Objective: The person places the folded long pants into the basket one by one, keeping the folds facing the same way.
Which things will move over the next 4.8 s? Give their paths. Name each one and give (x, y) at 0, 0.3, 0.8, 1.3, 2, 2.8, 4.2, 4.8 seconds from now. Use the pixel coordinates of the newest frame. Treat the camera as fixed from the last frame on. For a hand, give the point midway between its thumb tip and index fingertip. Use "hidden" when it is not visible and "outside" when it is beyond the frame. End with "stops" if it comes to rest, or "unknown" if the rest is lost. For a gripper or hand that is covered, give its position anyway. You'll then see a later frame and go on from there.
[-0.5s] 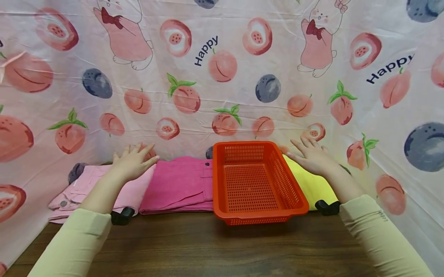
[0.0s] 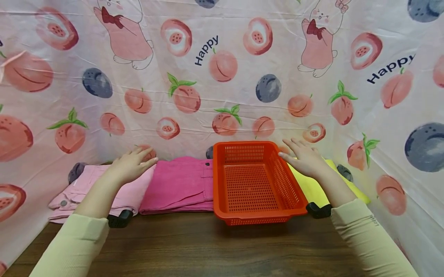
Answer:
left hand: (149, 153) (148, 153) (142, 154) (136, 157) (136, 169) (141, 176) (146, 176) (144, 182)

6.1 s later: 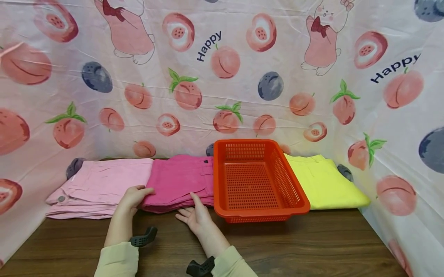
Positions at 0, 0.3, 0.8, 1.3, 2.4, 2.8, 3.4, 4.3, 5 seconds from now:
folded magenta pants: (180, 182) (180, 184) (180, 185) (178, 186) (171, 180) (168, 175) (166, 171) (177, 162) (197, 157)
left hand: (145, 188) (148, 190) (152, 185) (146, 185) (139, 176) (135, 172) (132, 167) (141, 160) (162, 156)
right hand: (184, 195) (182, 196) (186, 202) (186, 200) (178, 193) (177, 189) (176, 185) (189, 176) (212, 167)

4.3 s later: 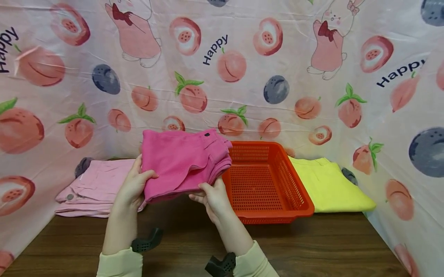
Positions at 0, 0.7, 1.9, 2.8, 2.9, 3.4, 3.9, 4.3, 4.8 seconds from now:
folded magenta pants: (183, 162) (202, 157) (235, 158) (251, 160) (251, 162) (252, 165) (248, 170) (253, 174) (260, 174)
left hand: (148, 160) (168, 157) (205, 156) (212, 156) (209, 155) (190, 148) (187, 154) (199, 157) (211, 154)
right hand: (195, 177) (217, 168) (251, 153) (265, 155) (266, 155) (268, 155) (269, 156) (273, 156) (281, 150)

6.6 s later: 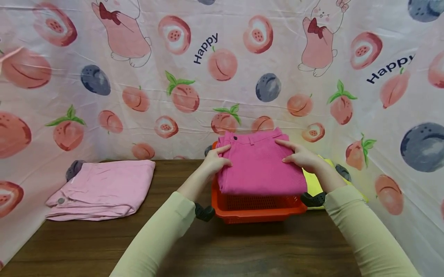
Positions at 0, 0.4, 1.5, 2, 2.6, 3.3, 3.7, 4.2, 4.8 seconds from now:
folded magenta pants: (259, 165) (255, 167) (253, 178) (252, 183) (251, 188) stops
left hand: (224, 154) (223, 157) (222, 162) (222, 167) (224, 170) (229, 195) (231, 200) stops
right hand: (270, 151) (267, 154) (264, 163) (262, 165) (258, 172) (255, 192) (254, 200) (254, 203) (252, 203)

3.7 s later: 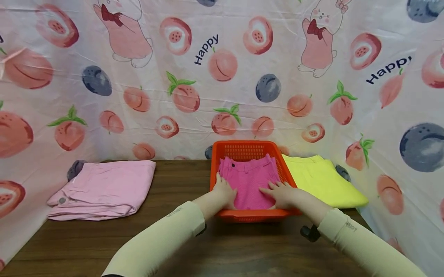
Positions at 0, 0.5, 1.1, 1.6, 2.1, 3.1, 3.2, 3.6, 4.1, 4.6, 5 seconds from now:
left hand: (231, 200) (230, 200) (230, 200) (231, 199) (230, 198) (235, 194) (235, 193) (237, 183) (245, 175) (260, 173) (269, 173)
right hand: (254, 199) (255, 203) (252, 203) (251, 201) (252, 200) (252, 197) (252, 195) (256, 187) (268, 178) (283, 173) (298, 173)

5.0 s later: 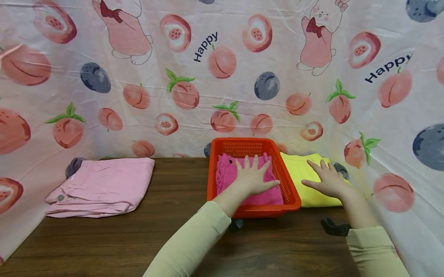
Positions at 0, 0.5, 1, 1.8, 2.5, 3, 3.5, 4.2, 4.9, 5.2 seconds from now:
folded yellow pants: (309, 175) (309, 175) (309, 175) (309, 175) (309, 175) (324, 177) stops
right hand: (296, 171) (310, 178) (318, 182) (336, 184) (343, 191) (337, 190) (338, 188) (338, 190) (340, 187) (340, 183)

